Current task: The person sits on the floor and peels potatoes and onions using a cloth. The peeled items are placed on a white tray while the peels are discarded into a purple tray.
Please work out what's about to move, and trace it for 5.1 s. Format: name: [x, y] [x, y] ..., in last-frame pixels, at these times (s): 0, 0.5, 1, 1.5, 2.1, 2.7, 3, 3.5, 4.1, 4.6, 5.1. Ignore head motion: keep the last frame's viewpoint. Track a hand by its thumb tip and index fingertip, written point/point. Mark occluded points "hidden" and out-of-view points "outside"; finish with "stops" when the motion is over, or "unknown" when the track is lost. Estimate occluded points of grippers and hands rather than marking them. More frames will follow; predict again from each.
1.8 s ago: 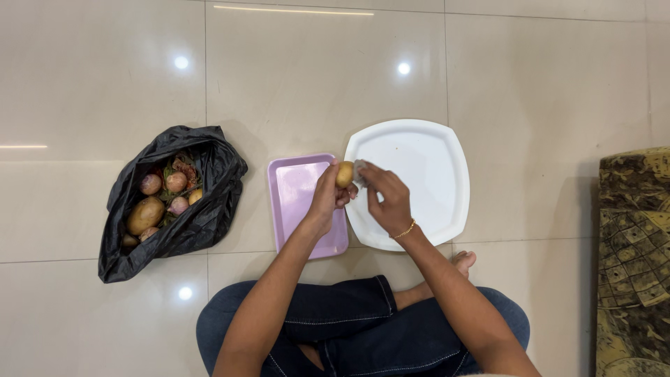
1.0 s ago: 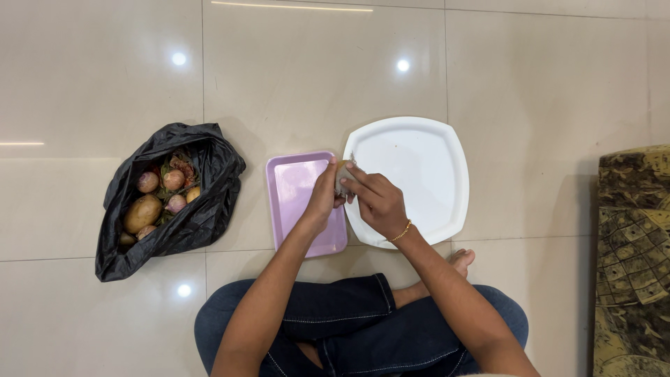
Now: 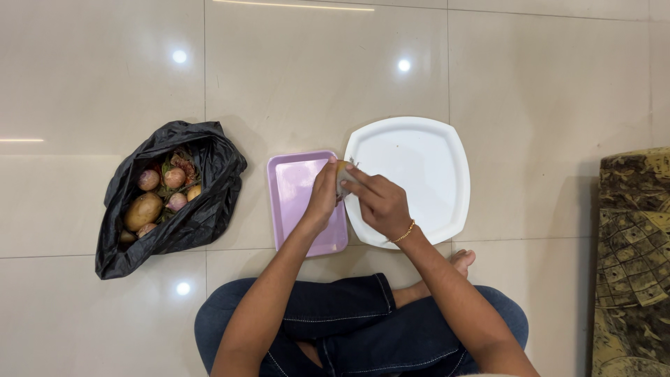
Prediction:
small grey cloth: [345, 180] [360, 171] [348, 179] [354, 173] [361, 168] [354, 170] [353, 171] [355, 178] [362, 173] [357, 172] [365, 172]
left hand: [333, 158]/[353, 171] [334, 157]/[352, 168] [341, 158]/[353, 176] [334, 156]/[354, 172] [339, 159]/[352, 177] [333, 156]/[351, 171] [329, 159]/[350, 160] [338, 159]/[358, 178] stops
right hand: [367, 190]/[350, 178] [371, 184]/[358, 170] [367, 187]/[353, 175] [367, 187]/[352, 172] [371, 181]/[358, 167] [366, 185]/[352, 172] [367, 185]/[353, 171] [371, 188]/[360, 168] stops

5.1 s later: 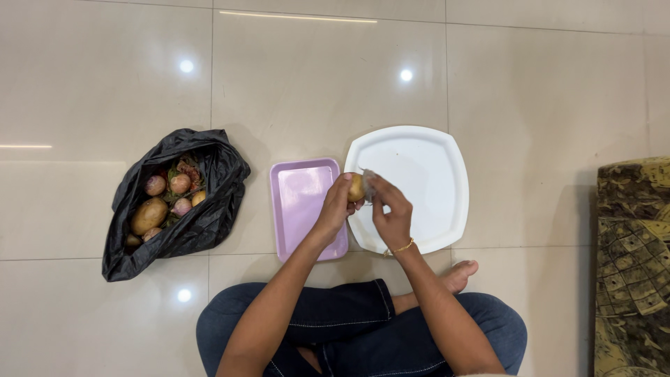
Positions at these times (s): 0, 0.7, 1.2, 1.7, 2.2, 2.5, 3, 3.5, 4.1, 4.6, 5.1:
small grey cloth: [368, 184] [370, 182] [357, 187] [358, 186] [369, 178] [365, 181] [359, 186] [369, 179] [355, 186] [365, 181] [354, 186]

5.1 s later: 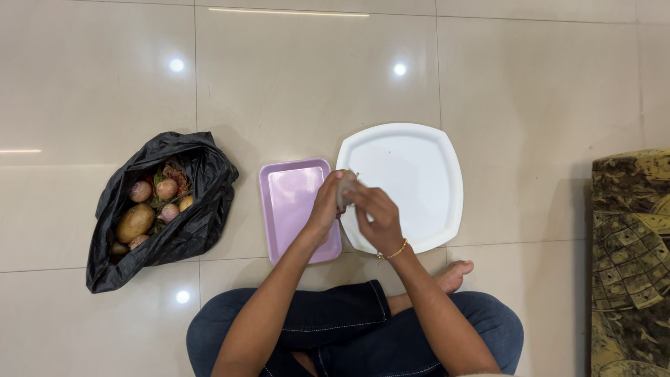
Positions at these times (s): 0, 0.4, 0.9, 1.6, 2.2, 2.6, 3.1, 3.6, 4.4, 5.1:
small grey cloth: [347, 188] [360, 185] [349, 189] [348, 189] [357, 184] [354, 188] [353, 186] [355, 187] [350, 189] [350, 189]
right hand: [363, 202]/[349, 189] [368, 197]/[359, 178] [368, 199]/[355, 182] [368, 199]/[353, 183] [370, 198]/[357, 182] [369, 201]/[356, 185] stops

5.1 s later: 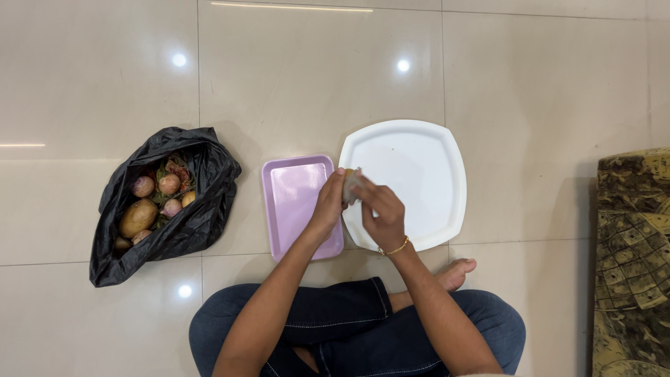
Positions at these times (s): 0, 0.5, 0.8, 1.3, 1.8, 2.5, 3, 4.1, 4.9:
small grey cloth: [352, 185] [360, 181] [365, 179] [351, 187] [361, 181] [355, 185] [363, 180] [360, 181] [355, 186]

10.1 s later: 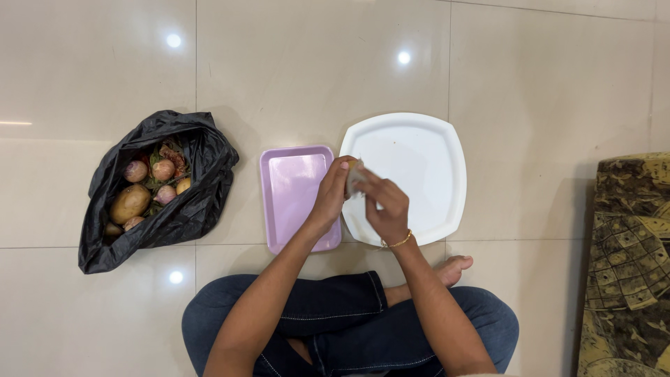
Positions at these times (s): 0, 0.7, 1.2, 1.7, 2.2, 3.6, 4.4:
small grey cloth: [355, 178] [364, 172] [349, 181] [362, 174] [366, 172] [350, 181] [368, 174]
left hand: [343, 161]/[359, 165] [343, 161]/[360, 165] [337, 160]/[357, 170] [340, 158]/[358, 162] [346, 163]/[361, 170] [340, 164]/[357, 182] [343, 162]/[358, 181]

